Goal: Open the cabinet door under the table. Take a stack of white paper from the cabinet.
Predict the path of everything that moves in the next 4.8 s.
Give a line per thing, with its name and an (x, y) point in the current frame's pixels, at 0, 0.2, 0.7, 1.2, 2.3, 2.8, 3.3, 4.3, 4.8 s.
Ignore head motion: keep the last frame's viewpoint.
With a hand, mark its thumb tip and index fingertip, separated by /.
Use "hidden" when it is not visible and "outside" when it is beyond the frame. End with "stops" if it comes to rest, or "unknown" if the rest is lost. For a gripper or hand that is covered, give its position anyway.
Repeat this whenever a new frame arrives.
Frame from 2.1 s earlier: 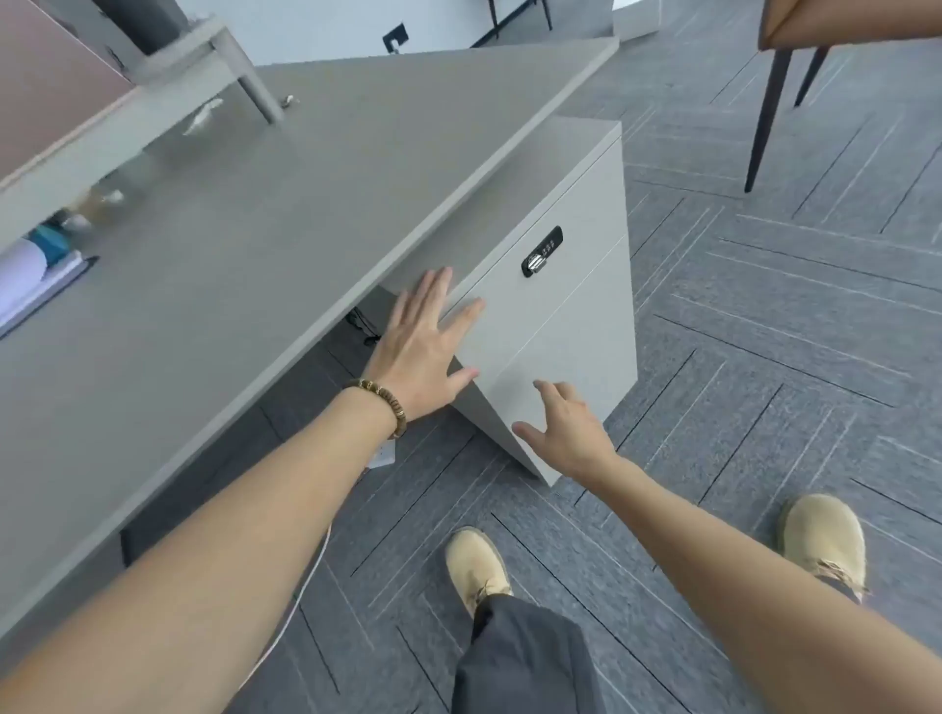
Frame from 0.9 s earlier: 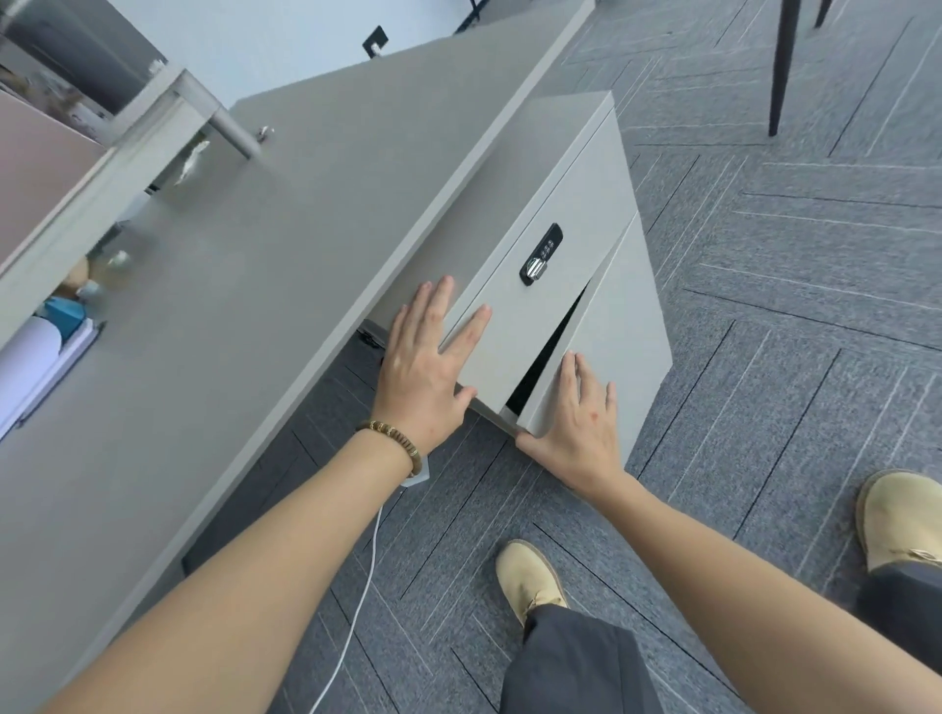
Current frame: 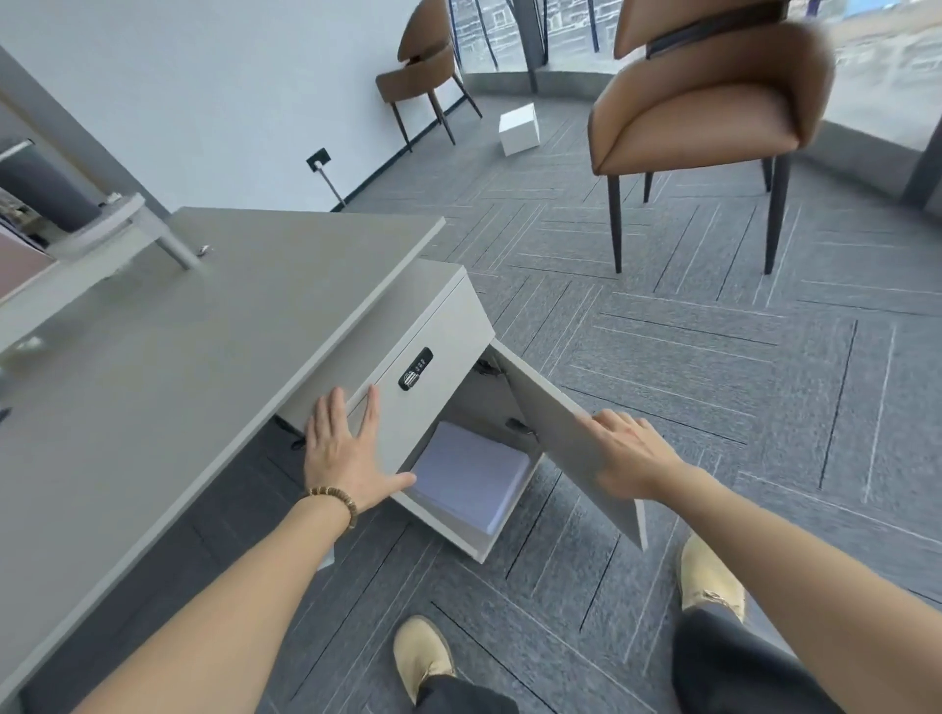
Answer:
gray cabinet door: (567, 439) (576, 425) (593, 410) (638, 392) stops
stack of white paper: (469, 474) (469, 474) (469, 474) (469, 474) (469, 474) (469, 474) (462, 470) (488, 491) (493, 489)
left hand: (420, 473)/(367, 380) (417, 468)/(364, 385) (414, 451)/(367, 393) (417, 452)/(381, 407) (489, 495)/(459, 487) (491, 499)/(456, 501) (494, 499)/(458, 505) (500, 516)/(476, 535) (496, 513)/(476, 521)
right hand: (593, 466)/(577, 416) (592, 455)/(598, 402) (595, 420)/(605, 363) (556, 402)/(569, 356) (507, 465)/(511, 448) (505, 466)/(506, 444) (511, 474)/(511, 447) (524, 487)/(534, 480) (527, 491)/(531, 480)

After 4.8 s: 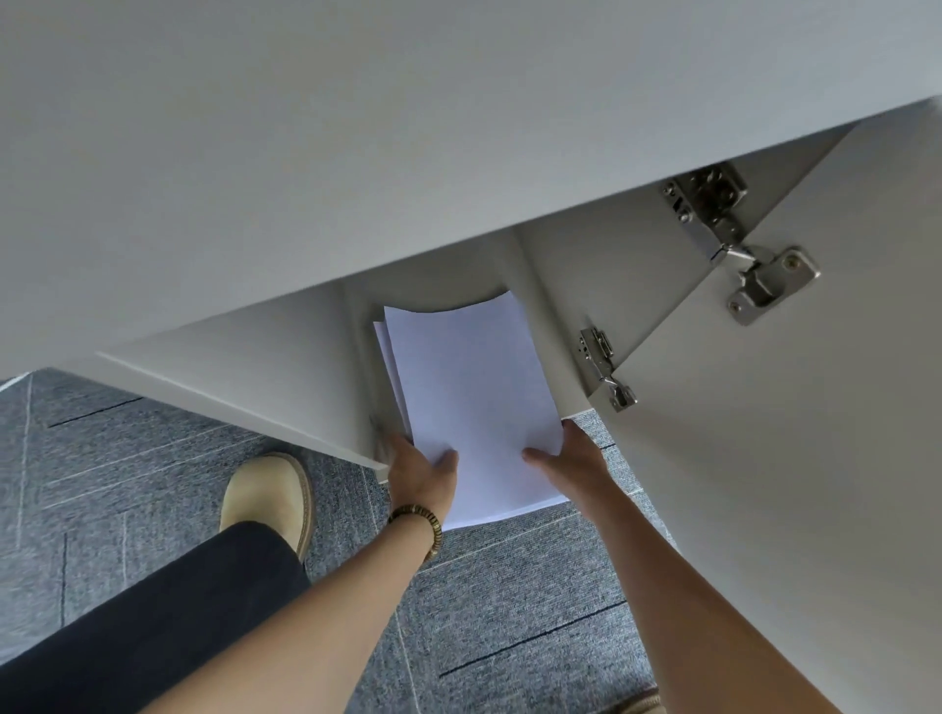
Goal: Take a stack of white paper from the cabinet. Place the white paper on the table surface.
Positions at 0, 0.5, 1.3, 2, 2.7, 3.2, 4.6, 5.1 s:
stack of white paper: (474, 408) (484, 545) hidden hidden hidden hidden hidden hidden
left hand: (450, 454)/(412, 434) (439, 629)/(390, 567) unknown
right hand: (522, 455)/(541, 436) (581, 609)/(602, 547) unknown

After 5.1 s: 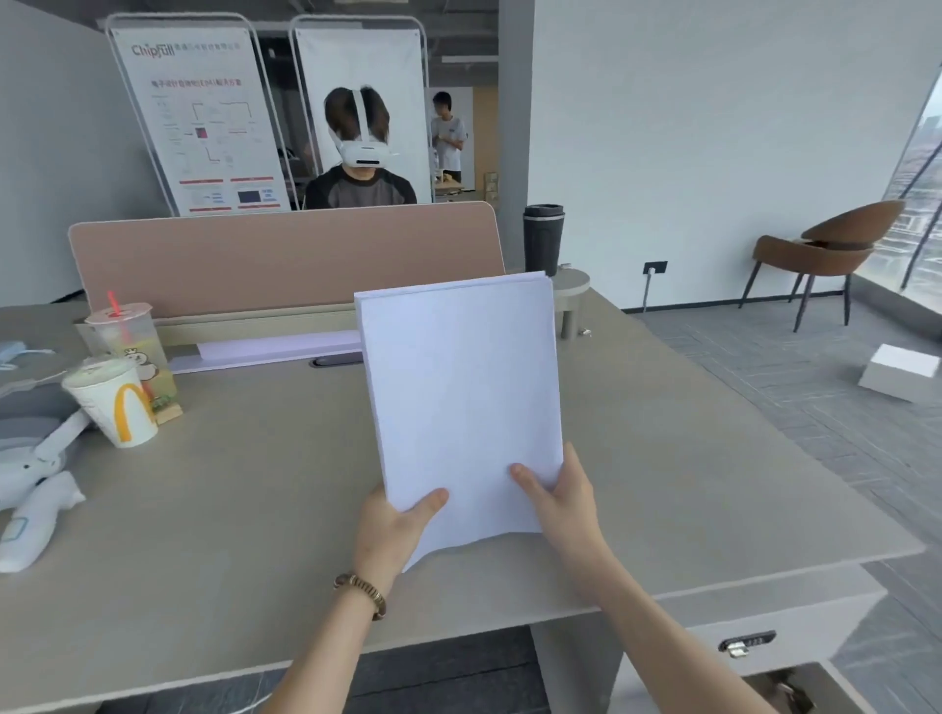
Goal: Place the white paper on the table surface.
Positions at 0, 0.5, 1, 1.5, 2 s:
stack of white paper: (464, 408) (542, 424) (601, 388) (610, 383) (609, 386)
left hand: (447, 492)/(435, 473) (527, 472)/(496, 440) (589, 422)/(557, 397) (596, 393)/(572, 390) (587, 405)/(557, 401)
right hand: (515, 469)/(529, 450) (595, 452)/(605, 446) (655, 417)/(648, 387) (655, 401)/(648, 379) (652, 397)/(659, 381)

